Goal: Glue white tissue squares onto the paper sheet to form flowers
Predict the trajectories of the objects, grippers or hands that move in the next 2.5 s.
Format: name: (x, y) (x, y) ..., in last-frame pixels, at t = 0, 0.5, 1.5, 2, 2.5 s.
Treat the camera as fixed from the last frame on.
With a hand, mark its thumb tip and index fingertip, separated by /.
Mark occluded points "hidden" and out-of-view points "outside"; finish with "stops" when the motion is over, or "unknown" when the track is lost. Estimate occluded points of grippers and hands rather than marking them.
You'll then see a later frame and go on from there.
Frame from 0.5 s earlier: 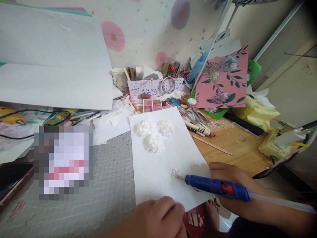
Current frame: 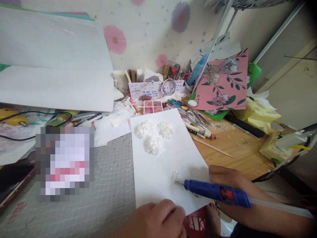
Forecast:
blue hot glue gun: (221, 193) (222, 187) (221, 189) (221, 191) (193, 183)
right hand: (212, 200)/(211, 203) (223, 193)/(221, 197) unknown

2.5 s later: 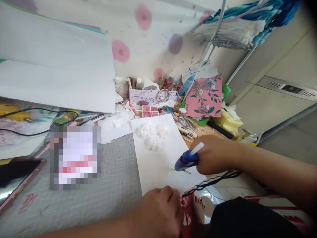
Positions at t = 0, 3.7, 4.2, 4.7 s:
blue hot glue gun: (188, 159) (221, 135) stops
white tissue square: hidden hidden (124, 119) (152, 141)
left hand: (183, 215)/(178, 210) (112, 125)/(109, 124) (126, 118)/(123, 119) (152, 141)/(151, 144)
right hand: (205, 165)/(200, 168) (220, 173)/(214, 172) (203, 148)/(193, 143) (202, 147)/(195, 144)

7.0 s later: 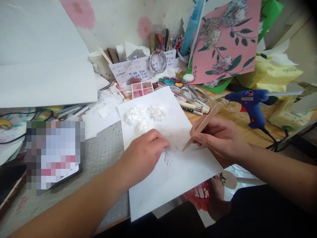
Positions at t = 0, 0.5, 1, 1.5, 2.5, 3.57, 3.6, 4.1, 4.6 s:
white tissue square: (171, 146) (169, 148) (168, 147) (169, 145) (168, 156) (169, 153) stops
left hand: (161, 147)/(169, 150) (167, 148)/(167, 153) (166, 150)/(168, 153) (163, 147)/(165, 152) (167, 164)/(165, 157) (165, 150)/(163, 156) (164, 150)/(163, 155) (161, 151)/(163, 154) (161, 149)/(163, 152)
right hand: (193, 136)/(195, 138) (184, 136)/(185, 137) (177, 125)/(178, 127) (178, 123)/(180, 125) (172, 130)/(175, 133) (172, 130)/(178, 133) (172, 129)/(178, 132) (174, 127)/(177, 130) (172, 130)/(174, 132)

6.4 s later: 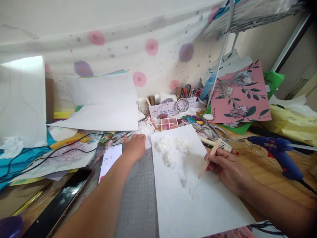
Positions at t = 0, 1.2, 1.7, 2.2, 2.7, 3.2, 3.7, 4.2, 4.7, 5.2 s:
wooden craft stick: (210, 158) (211, 157) (228, 146) (223, 164) (215, 164) (208, 163) (216, 161) (215, 164) (211, 164) (212, 165)
white tissue square: hidden (166, 147) (197, 170) (203, 183) (200, 184) (197, 184) (197, 186) (192, 185) stops
left hand: (145, 145)/(145, 139) (166, 153)/(164, 146) (196, 170)/(195, 169) (200, 180)/(204, 187) (197, 181)/(200, 187) (194, 182)/(195, 185) (191, 181)/(194, 186) (192, 180)/(193, 185) (133, 138)/(132, 139) (145, 135)/(145, 129)
right hand: (208, 155)/(209, 158) (207, 154)/(210, 157) (223, 148)/(225, 152) (219, 165)/(221, 169) (212, 167)/(216, 173) (206, 165)/(210, 171) (212, 158)/(215, 164) (211, 162)/(215, 168) (208, 162)/(211, 170) (208, 162)/(210, 171)

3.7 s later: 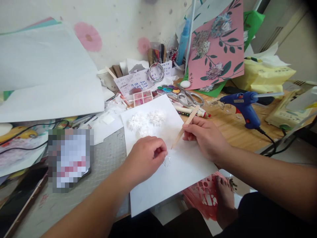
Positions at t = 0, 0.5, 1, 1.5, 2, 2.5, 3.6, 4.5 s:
wooden craft stick: (185, 128) (183, 131) (180, 132) (180, 132) (180, 132) (182, 132) (181, 134) (183, 131)
pile of white tissue squares: (109, 118) (109, 118) (109, 118) (109, 118) (114, 115) (106, 125) hidden (107, 124)
left hand: (162, 152)/(165, 156) (163, 152)/(164, 156) (89, 122)/(90, 124) (112, 116)/(112, 110) (121, 116)/(121, 111) (111, 133)/(114, 128) unknown
right hand: (181, 125)/(184, 131) (180, 130)/(184, 135) (177, 130)/(180, 137) (177, 130)/(179, 138) (177, 131)/(180, 138) (178, 130)/(180, 137) (179, 130)/(180, 137) (181, 129)/(183, 137)

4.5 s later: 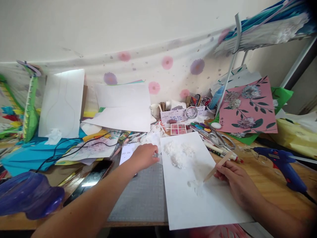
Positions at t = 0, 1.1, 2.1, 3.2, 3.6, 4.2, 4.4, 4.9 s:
wooden craft stick: (217, 167) (221, 168) (227, 164) (229, 166) (224, 169) (222, 168) (221, 168) (218, 169)
white tissue square: (158, 154) (201, 167) (207, 178) (206, 181) (207, 186) (205, 186) (205, 186) (205, 184)
left hand: (158, 159)/(156, 155) (199, 165)/(199, 167) (202, 176)/(203, 179) (202, 179)/(204, 183) (202, 182)/(206, 185) (203, 183)/(202, 187) stops
right hand: (216, 165)/(217, 172) (219, 168)/(223, 173) (225, 164)/(226, 168) (226, 164)/(229, 170) (222, 169)/(226, 174) (219, 169)/(226, 176) (218, 170)/(224, 176) (216, 171)/(220, 177)

